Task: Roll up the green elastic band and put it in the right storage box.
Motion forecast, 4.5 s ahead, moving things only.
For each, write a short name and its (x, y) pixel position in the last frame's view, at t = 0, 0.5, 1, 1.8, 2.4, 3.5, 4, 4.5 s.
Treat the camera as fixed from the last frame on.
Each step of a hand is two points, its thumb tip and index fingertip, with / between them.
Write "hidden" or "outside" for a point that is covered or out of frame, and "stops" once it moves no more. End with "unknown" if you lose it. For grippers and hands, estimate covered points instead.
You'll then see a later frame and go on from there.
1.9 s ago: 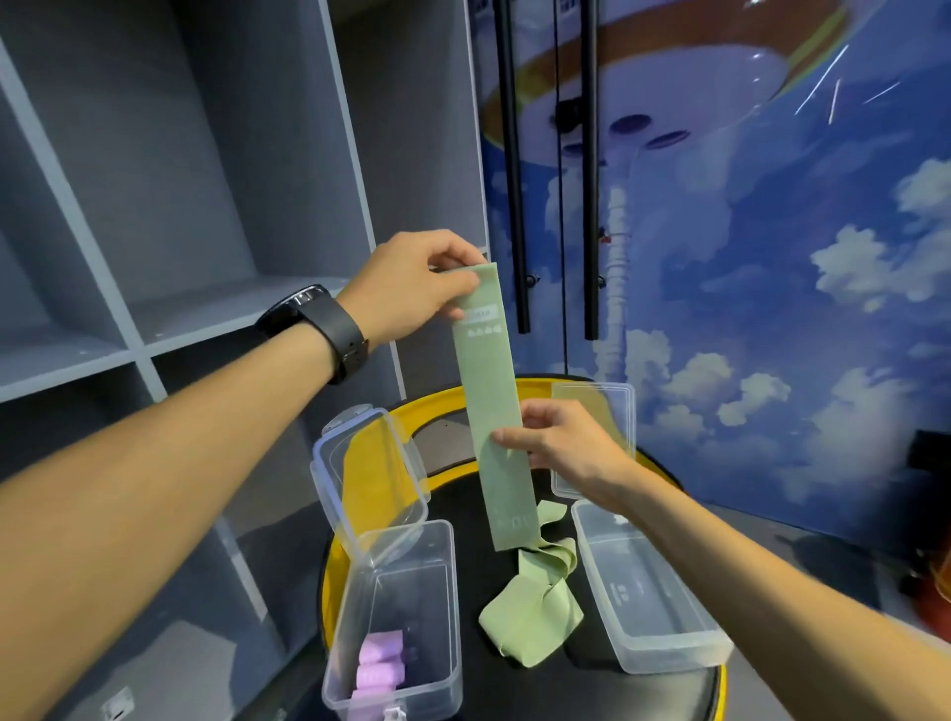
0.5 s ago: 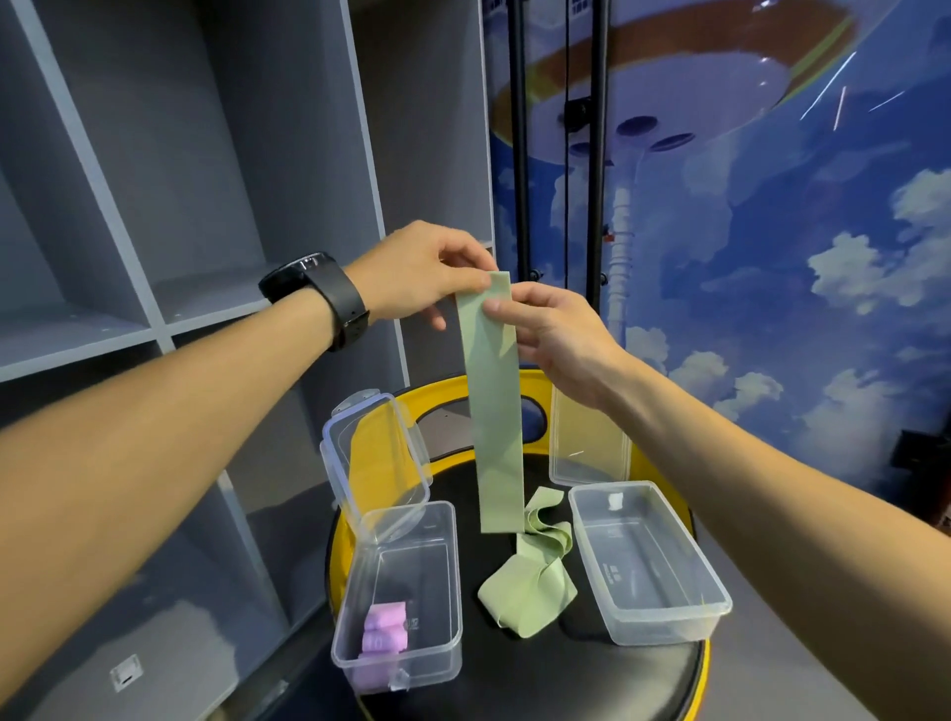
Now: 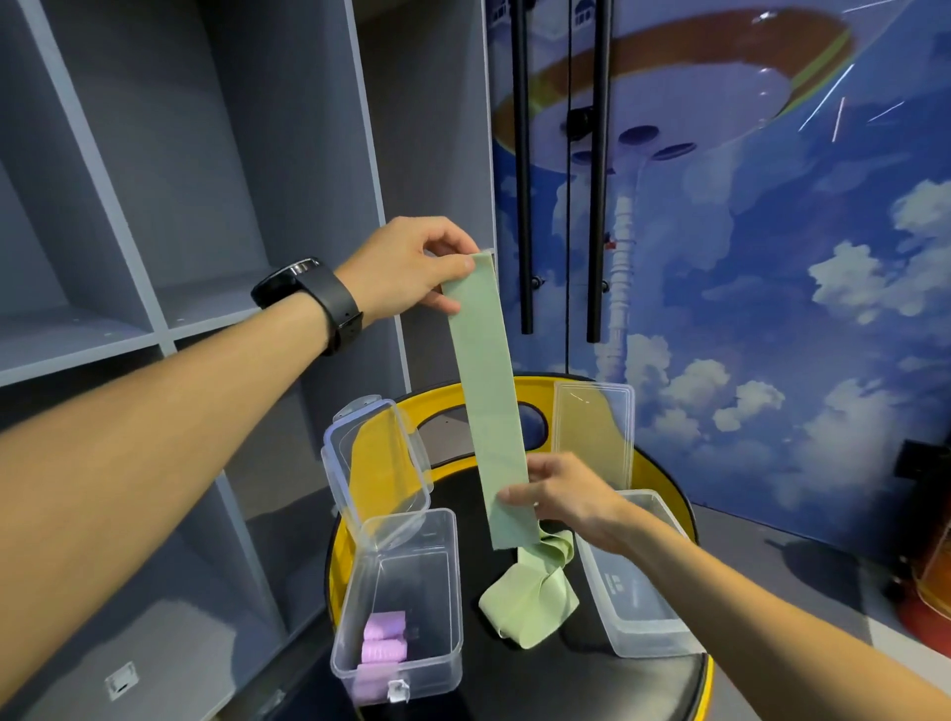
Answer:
green elastic band: (493, 401) (489, 407) (495, 429) (501, 459) (512, 521) stops
left hand: (471, 256)/(477, 254) (475, 268)/(482, 265) (493, 300)/(500, 299) (487, 344)/(507, 333) (495, 448)/(513, 436) (493, 466)/(507, 454) (499, 472)/(509, 450) (501, 473)/(505, 457)
right hand: (500, 492)/(490, 476) (505, 524)/(495, 498) (502, 309)/(497, 304) (521, 347)/(514, 345) (520, 448)/(517, 445) (514, 468)/(514, 462) (517, 465)/(516, 461) (518, 473)/(518, 462)

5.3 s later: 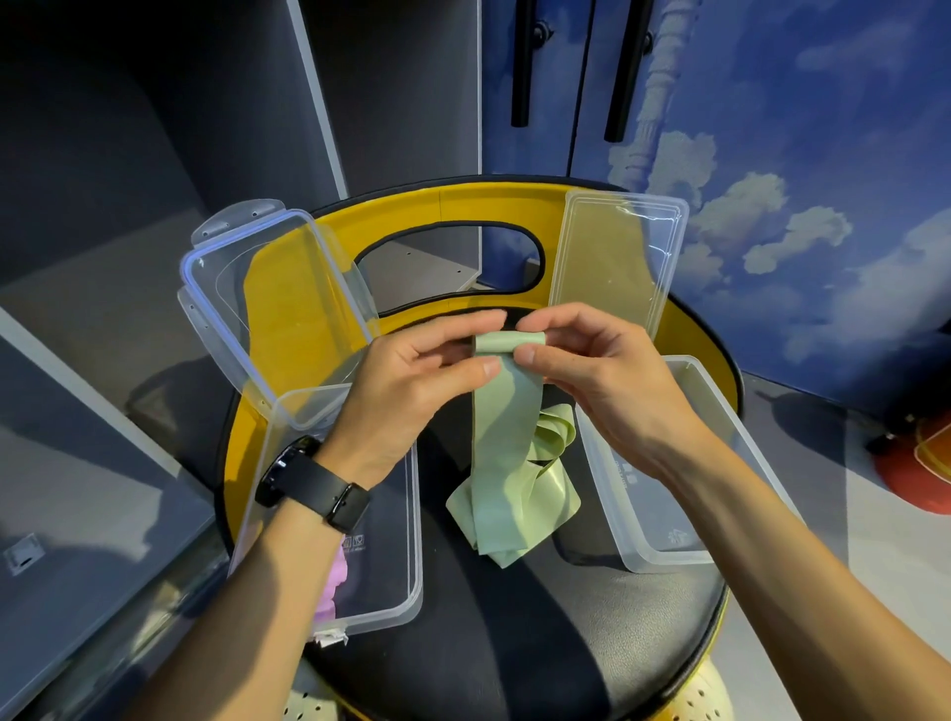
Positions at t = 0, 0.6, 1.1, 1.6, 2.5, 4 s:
green elastic band: (504, 424) (498, 423) (502, 419) (496, 405) (503, 378) (496, 381)
left hand: (498, 361)/(507, 310) (483, 348)/(494, 316) (483, 334)/(485, 300) (483, 340)/(483, 301) (476, 355)/(484, 311) (478, 355)/(484, 313)
right hand: (519, 356)/(517, 332) (526, 338)/(512, 326) (524, 349)/(517, 318) (526, 340)/(515, 319) stops

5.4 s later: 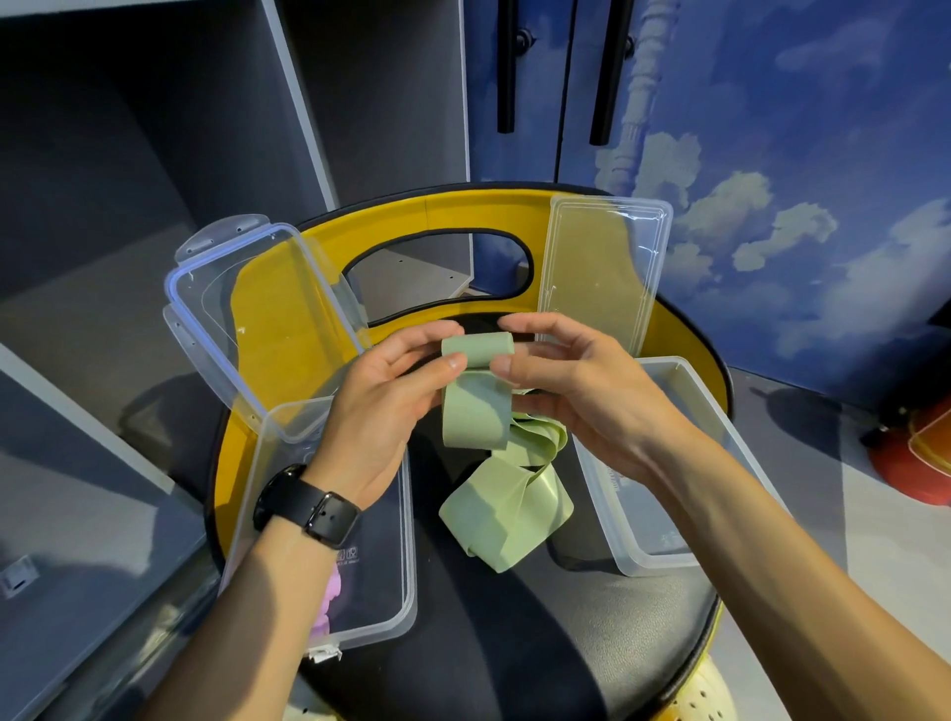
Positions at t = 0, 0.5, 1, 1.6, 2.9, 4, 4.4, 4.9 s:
green elastic band: (477, 384) (476, 382) (476, 378) (480, 375) (494, 392) (657, 443) (664, 489) (634, 517)
left hand: (458, 359)/(462, 327) (453, 345)/(458, 322) (459, 369)/(461, 334) (466, 359)/(468, 336) (485, 413)/(480, 367) (466, 386)/(471, 369) (488, 392)/(489, 370) (505, 407)/(506, 385)
right hand: (495, 365)/(492, 330) (502, 368)/(490, 334) (503, 351)/(487, 343) (503, 380)/(491, 343) (484, 401)/(472, 365) (652, 465)/(636, 432) (659, 504)/(644, 470) (629, 533)/(616, 497)

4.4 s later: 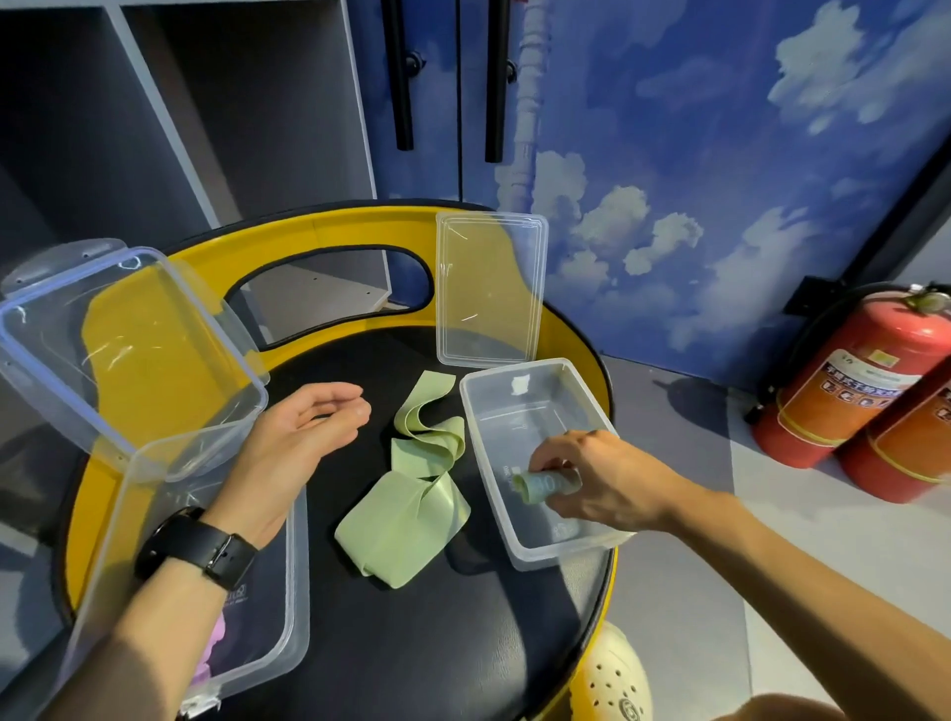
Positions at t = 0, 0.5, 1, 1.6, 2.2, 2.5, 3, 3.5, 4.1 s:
green elastic band: (544, 485) (523, 514) (525, 524) (542, 521) (531, 533) stops
green elastic band: (401, 526) (401, 526) (401, 526) (401, 526) (401, 526) (401, 526) (398, 530) (371, 522) (266, 397)
left hand: (363, 409)/(365, 387) (383, 422)/(385, 399) (387, 423)/(387, 401) (379, 423)/(382, 402) (363, 425)/(367, 406) (345, 427)/(347, 406) (360, 468)/(359, 421) (355, 418)/(359, 352) (245, 299)/(289, 282)
right hand: (539, 499)/(527, 469) (520, 530)/(508, 497) (527, 542)/(511, 519) (526, 535)/(514, 518) (418, 440)/(411, 428) (399, 483)/(362, 469) (386, 495)/(370, 468) (331, 411)/(344, 404) (321, 380)/(305, 338)

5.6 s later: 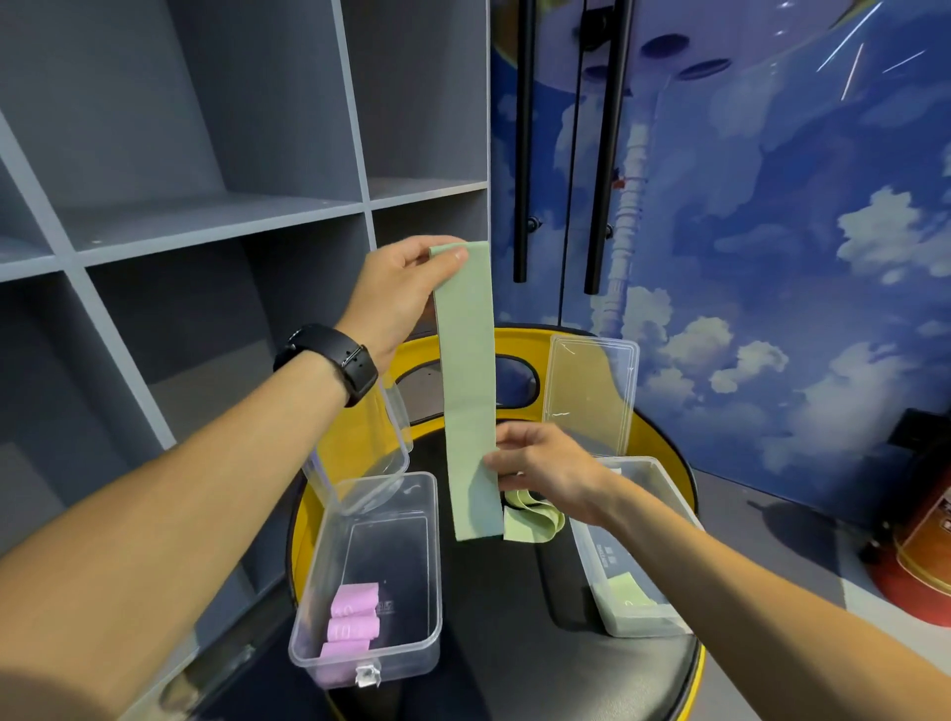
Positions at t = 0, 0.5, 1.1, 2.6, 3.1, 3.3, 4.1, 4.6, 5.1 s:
green elastic band: (470, 389) (468, 387) (477, 384) (510, 488) (501, 475) (500, 477) (509, 471) (498, 474) (496, 474)
left hand: (455, 249)/(463, 244) (449, 249)/(455, 242) (461, 245)/(468, 240) (480, 406)/(485, 387) (486, 414)/(491, 395) (488, 416)/(493, 403) (483, 411)/(490, 393) (481, 412)/(492, 398) (485, 412)/(499, 399)
right hand: (483, 460)/(472, 451) (488, 519)/(486, 511) (496, 516)/(493, 505) (528, 404)/(520, 400) (514, 411)/(507, 405) (515, 415)/(508, 407) (524, 410)/(520, 405) (524, 408)/(515, 407) (519, 418)/(513, 411)

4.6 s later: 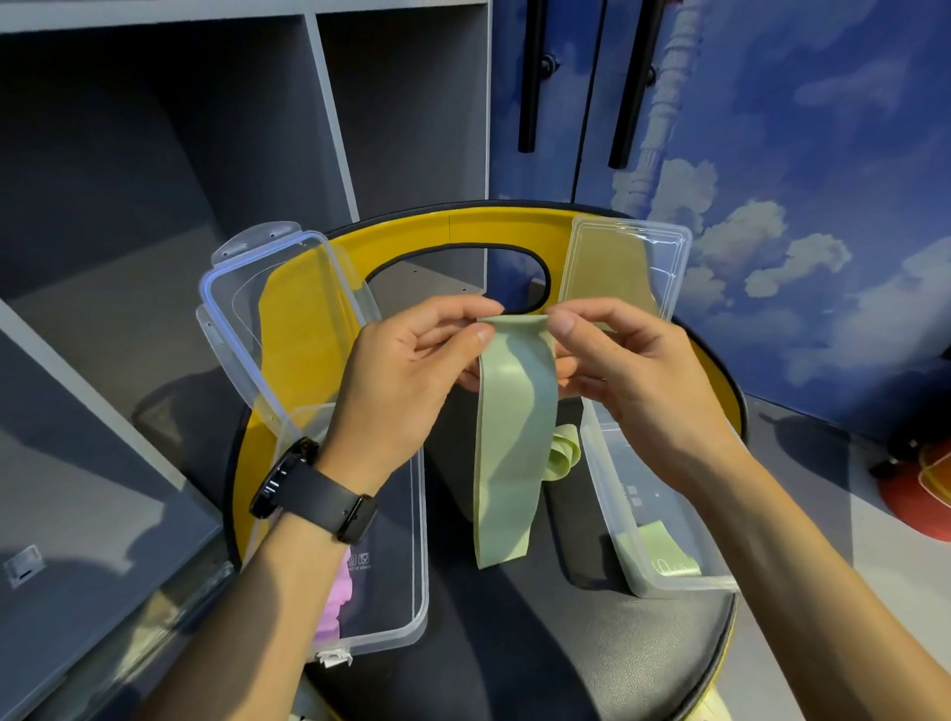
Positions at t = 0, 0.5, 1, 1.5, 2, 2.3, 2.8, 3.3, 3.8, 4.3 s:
green elastic band: (513, 431) (510, 432) (521, 420) (499, 423) (527, 418) (507, 412) (528, 411) (500, 410) (532, 392) (504, 396)
left hand: (483, 327)/(502, 306) (491, 327)/(515, 308) (502, 339)/(511, 299) (496, 340)/(507, 313) (508, 352)/(507, 297) (501, 348)/(508, 309) (501, 353)/(501, 317) (493, 346)/(498, 312) (506, 342)/(504, 306) (493, 363)/(502, 323)
right hand: (556, 323)/(538, 320) (545, 338)/(536, 327) (542, 344)/(544, 325) (543, 347)/(529, 328) (538, 357)/(541, 331) (533, 363)/(543, 333) (548, 347)/(542, 323) (545, 358)/(541, 310) (551, 356)/(549, 328) (545, 346)/(532, 336)

